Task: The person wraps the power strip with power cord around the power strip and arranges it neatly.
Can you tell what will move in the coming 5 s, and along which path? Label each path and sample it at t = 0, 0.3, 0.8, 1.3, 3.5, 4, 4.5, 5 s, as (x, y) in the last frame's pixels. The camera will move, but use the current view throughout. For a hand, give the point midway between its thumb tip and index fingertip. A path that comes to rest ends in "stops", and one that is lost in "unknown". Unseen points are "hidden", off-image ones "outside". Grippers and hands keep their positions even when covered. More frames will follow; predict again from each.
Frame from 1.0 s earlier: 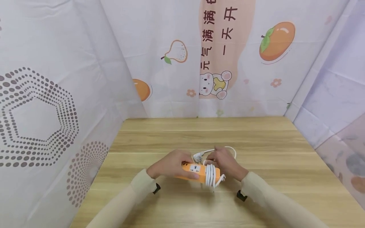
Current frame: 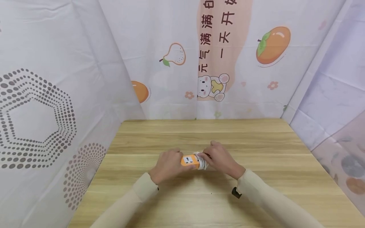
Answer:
orange power strip with white cord: (191, 161) (190, 159) (190, 155) (189, 151) (199, 171) (200, 175) (200, 180) (198, 181)
left hand: (186, 169) (186, 165) (186, 162) (185, 158) (196, 174) (197, 180) (196, 184) (192, 186)
right hand: (200, 160) (199, 159) (201, 159) (201, 160) (205, 168) (203, 168) (203, 166) (203, 162)

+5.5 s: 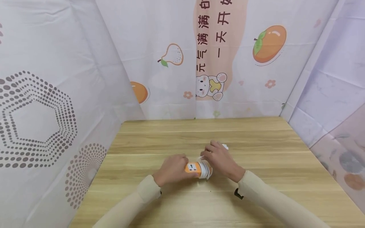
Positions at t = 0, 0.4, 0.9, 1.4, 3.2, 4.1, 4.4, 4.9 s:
orange power strip with white cord: (195, 169) (188, 155) (188, 150) (188, 150) (196, 163) (200, 173) (200, 168) (196, 161)
left hand: (190, 176) (184, 162) (183, 156) (184, 157) (193, 169) (194, 178) (194, 172) (192, 165)

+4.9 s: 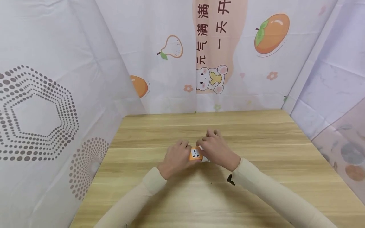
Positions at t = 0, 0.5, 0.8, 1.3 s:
right hand: (198, 149) (195, 149) (192, 144) (192, 133)

